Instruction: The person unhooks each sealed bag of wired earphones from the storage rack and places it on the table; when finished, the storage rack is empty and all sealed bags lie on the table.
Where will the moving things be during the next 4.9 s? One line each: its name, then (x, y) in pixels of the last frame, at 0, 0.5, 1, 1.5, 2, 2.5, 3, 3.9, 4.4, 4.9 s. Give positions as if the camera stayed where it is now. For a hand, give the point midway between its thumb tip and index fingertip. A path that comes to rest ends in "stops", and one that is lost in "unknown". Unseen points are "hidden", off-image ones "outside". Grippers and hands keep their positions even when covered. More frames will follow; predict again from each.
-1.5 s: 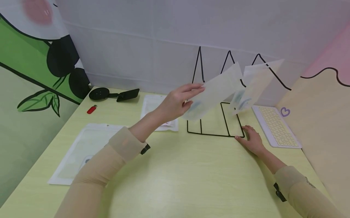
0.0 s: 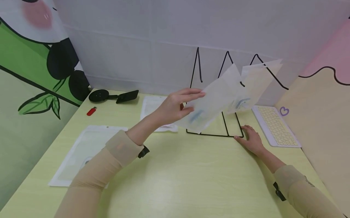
sealed bag of white earphones: (212, 101) (214, 102) (214, 103) (212, 106) (201, 118) (186, 128) (166, 137) (144, 155) (145, 165) (146, 169)
left hand: (194, 102) (195, 105) (195, 107) (191, 110) (182, 119) (168, 128) (149, 136) (123, 152) (124, 164) (126, 173)

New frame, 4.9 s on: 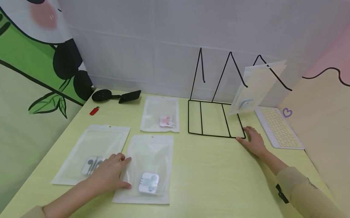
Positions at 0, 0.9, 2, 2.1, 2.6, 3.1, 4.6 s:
sealed bag of white earphones: (148, 168) (155, 167) stops
left hand: (127, 172) (168, 124) (186, 123) stops

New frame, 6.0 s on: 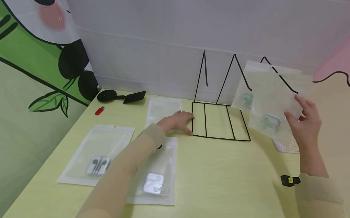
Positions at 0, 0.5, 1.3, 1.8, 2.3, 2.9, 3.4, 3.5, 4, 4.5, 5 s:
sealed bag of blue earphones: (279, 105) (285, 113) (300, 129) (309, 134) (292, 143) (257, 167) (240, 178) (235, 181) (226, 187) (214, 186) (205, 182)
right hand: (284, 105) (292, 109) (312, 120) (321, 125) (310, 136) (269, 154) (249, 163) (245, 165) (232, 172) (217, 173) (214, 166)

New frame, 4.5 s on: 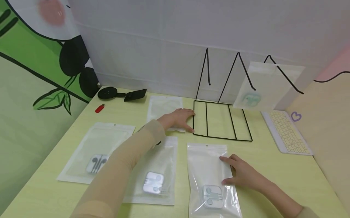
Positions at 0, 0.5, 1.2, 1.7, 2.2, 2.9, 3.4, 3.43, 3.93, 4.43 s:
sealed bag of blue earphones: (212, 181) (204, 177) stops
sealed bag of mint green earphones: (267, 87) (267, 87) (267, 87) (267, 87) (265, 88) (268, 92) (275, 99) (275, 99) (281, 105) (291, 114)
right hand: (215, 169) (212, 163) (266, 109) (278, 88) (274, 89) (271, 96) (278, 101) (278, 102) (286, 104) (298, 111)

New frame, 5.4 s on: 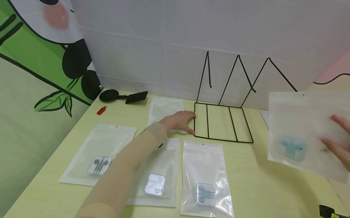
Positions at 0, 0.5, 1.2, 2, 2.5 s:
sealed bag of mint green earphones: (309, 133) (300, 146) (288, 162) (264, 176) (258, 181)

